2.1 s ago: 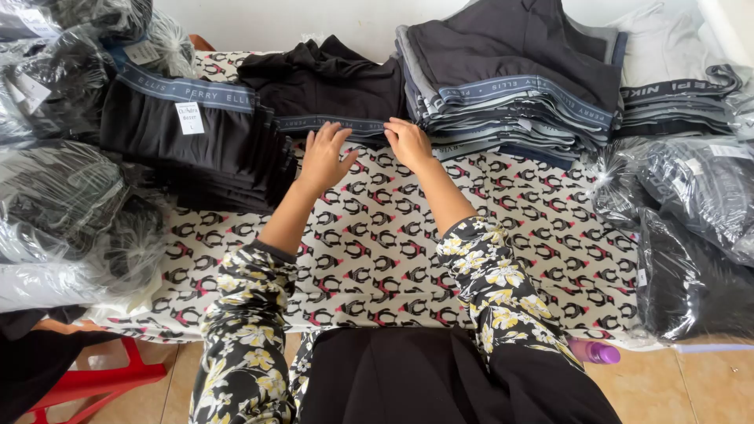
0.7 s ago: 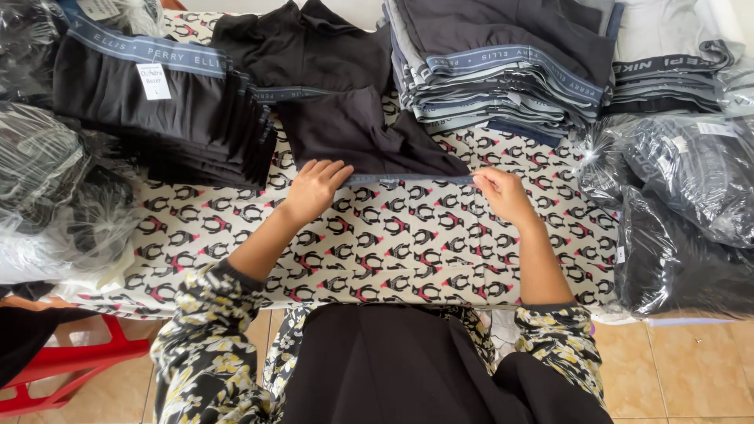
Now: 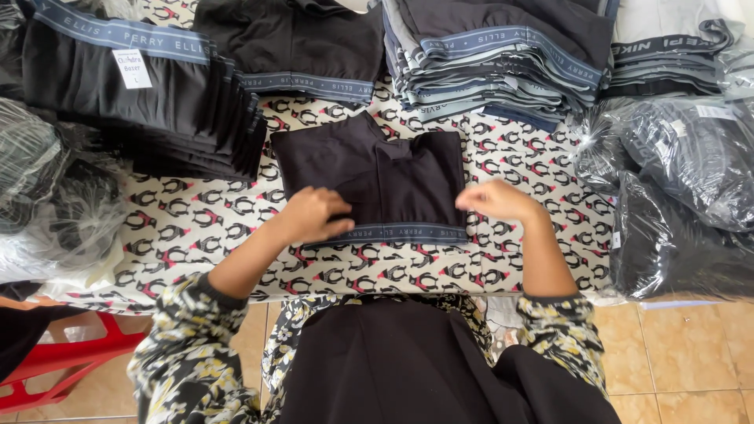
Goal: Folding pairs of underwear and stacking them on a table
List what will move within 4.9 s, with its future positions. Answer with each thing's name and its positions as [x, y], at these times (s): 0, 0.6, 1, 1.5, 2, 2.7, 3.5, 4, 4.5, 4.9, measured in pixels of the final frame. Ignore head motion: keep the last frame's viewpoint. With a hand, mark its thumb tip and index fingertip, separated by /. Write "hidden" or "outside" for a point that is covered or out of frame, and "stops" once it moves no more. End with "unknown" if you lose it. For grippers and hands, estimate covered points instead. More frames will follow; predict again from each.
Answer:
left hand: [351, 225]/[349, 212] [333, 137]/[327, 130] [328, 137]/[321, 123] [325, 133]/[320, 127] [359, 143]/[355, 140] [352, 181]/[342, 149] [375, 234]/[366, 185] [355, 241]/[348, 191] [365, 252]/[377, 210] [379, 242]/[397, 230]
right hand: [460, 203]/[455, 207] [469, 134]/[477, 130] [447, 123]/[450, 113] [403, 119]/[408, 113] [397, 130]/[402, 134] [409, 167]/[419, 141] [400, 233]/[412, 179] [413, 239]/[423, 188] [412, 217]/[413, 187] [402, 186]/[400, 158]

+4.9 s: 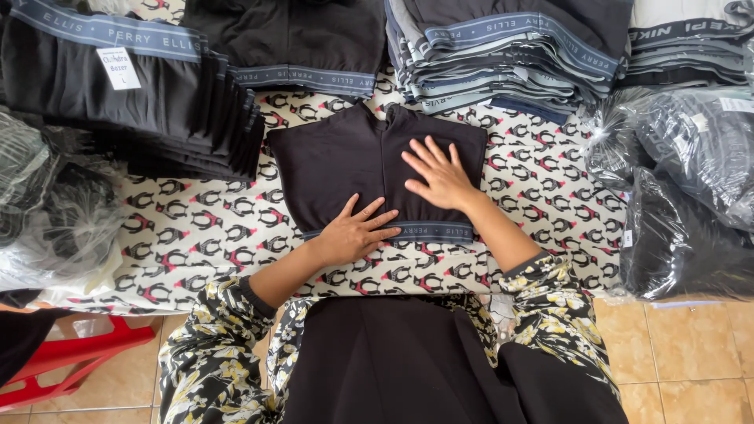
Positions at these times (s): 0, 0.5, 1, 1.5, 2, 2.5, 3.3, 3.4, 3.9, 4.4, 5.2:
black boxer briefs with blue waistband: [381, 173] [381, 172] [381, 174] [381, 174] [380, 173] [380, 174] [362, 173] stops
left hand: [382, 242]/[400, 230] [387, 243]/[395, 231] [410, 243]/[413, 222] [424, 233]/[415, 225] [423, 227]/[435, 222] [455, 219]/[484, 218] [407, 215]/[408, 217] [403, 217]/[403, 217] [417, 245]/[402, 223] [417, 235]/[413, 221] [413, 238]/[423, 220]
right hand: [405, 185]/[403, 155] [409, 141]/[412, 116] [417, 213]/[417, 171] [441, 182]/[446, 151] [469, 143]/[467, 126] [463, 130]/[478, 120] [409, 116]/[414, 106] [405, 118]/[410, 107] [402, 116]/[404, 107] [405, 125]/[407, 113] [395, 145]/[396, 128]

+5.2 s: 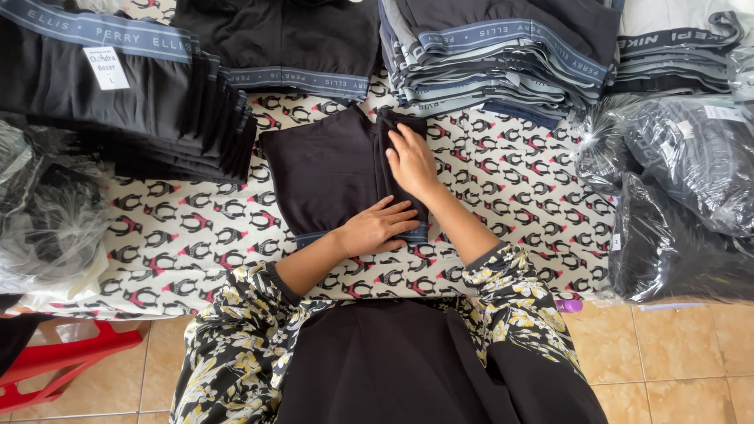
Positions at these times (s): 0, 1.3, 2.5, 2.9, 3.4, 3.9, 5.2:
black boxer briefs with blue waistband: [356, 177] [355, 177] [354, 180] [356, 179] [357, 178] [370, 176] [378, 177]
left hand: [406, 242]/[416, 225] [397, 202]/[392, 199] [334, 154]/[329, 126] [300, 139]/[303, 117] [291, 128]/[289, 123] [329, 113]/[330, 108] [377, 128]/[363, 112]
right hand: [389, 150]/[390, 132] [384, 205]/[386, 174] [367, 223]/[354, 199] [332, 220]/[330, 186] [320, 233]/[301, 226] [307, 234]/[313, 232] [365, 226]/[363, 221]

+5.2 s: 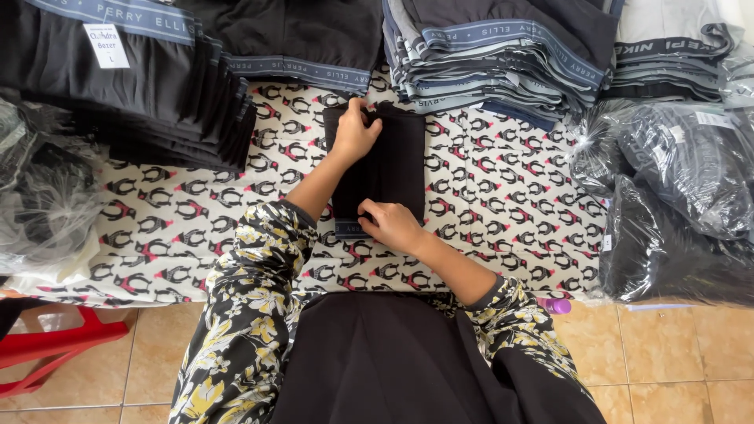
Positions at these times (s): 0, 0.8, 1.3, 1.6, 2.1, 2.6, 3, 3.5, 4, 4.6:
left hand: [378, 122]/[365, 106] [383, 209]/[379, 175] [390, 222]/[378, 176] [391, 222]/[381, 175] [392, 225]/[382, 176] [390, 225]/[382, 178] [391, 227]/[381, 179] [390, 226]/[382, 178] [391, 227]/[386, 183] [373, 244]/[378, 207]
right hand: [363, 218]/[362, 214] [379, 216]/[381, 187] [390, 134]/[385, 121] [389, 123]/[392, 117] [372, 141]/[365, 136] [357, 135]/[355, 111] [336, 149]/[321, 133] [330, 149]/[322, 126] [383, 205]/[376, 172] [382, 228]/[380, 194]

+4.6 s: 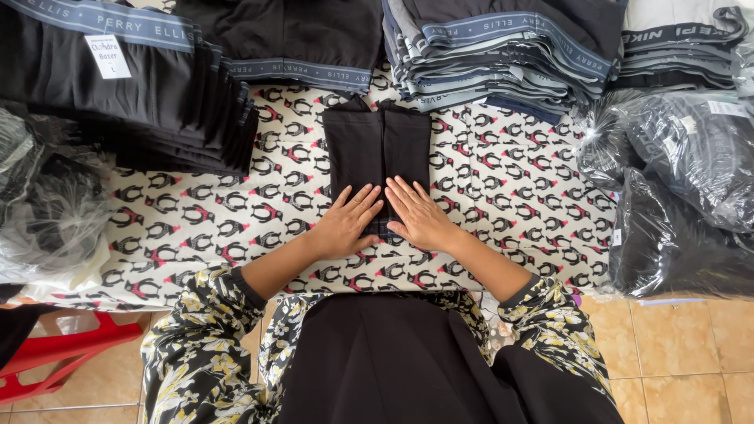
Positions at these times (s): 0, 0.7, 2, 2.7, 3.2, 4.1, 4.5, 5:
black boxer briefs with blue waistband: [378, 172] [379, 171] [379, 172] [379, 173] [381, 171] [382, 154] stops
left hand: [378, 241]/[382, 204] [358, 244]/[375, 222] [352, 224]/[358, 223] [356, 226]/[361, 225] [353, 169]/[359, 177] [347, 136]/[338, 137] [344, 137]/[331, 138] [341, 137]/[329, 139]
right hand: [387, 226]/[384, 191] [392, 238]/[381, 206] [395, 243]/[379, 219] [423, 235]/[392, 219] [410, 189]/[402, 176] [416, 125]/[422, 116] [413, 120]/[426, 111] [413, 131]/[426, 113]

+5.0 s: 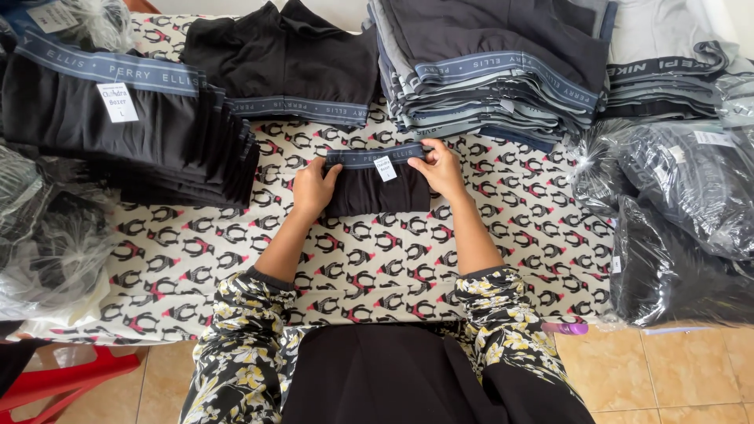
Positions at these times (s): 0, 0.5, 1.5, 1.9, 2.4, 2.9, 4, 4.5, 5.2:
left hand: [339, 168]/[327, 171] [337, 168]/[318, 153] [374, 215]/[373, 174] [334, 211]/[358, 191] [372, 200]/[359, 193] [381, 205]/[373, 174] unknown
right hand: [409, 162]/[421, 144] [412, 157]/[421, 137] [374, 205]/[377, 165] [375, 204]/[379, 165] [373, 206]/[378, 166] [411, 160]/[414, 143] [403, 163]/[404, 151] [376, 192]/[389, 157] [377, 193]/[387, 159]

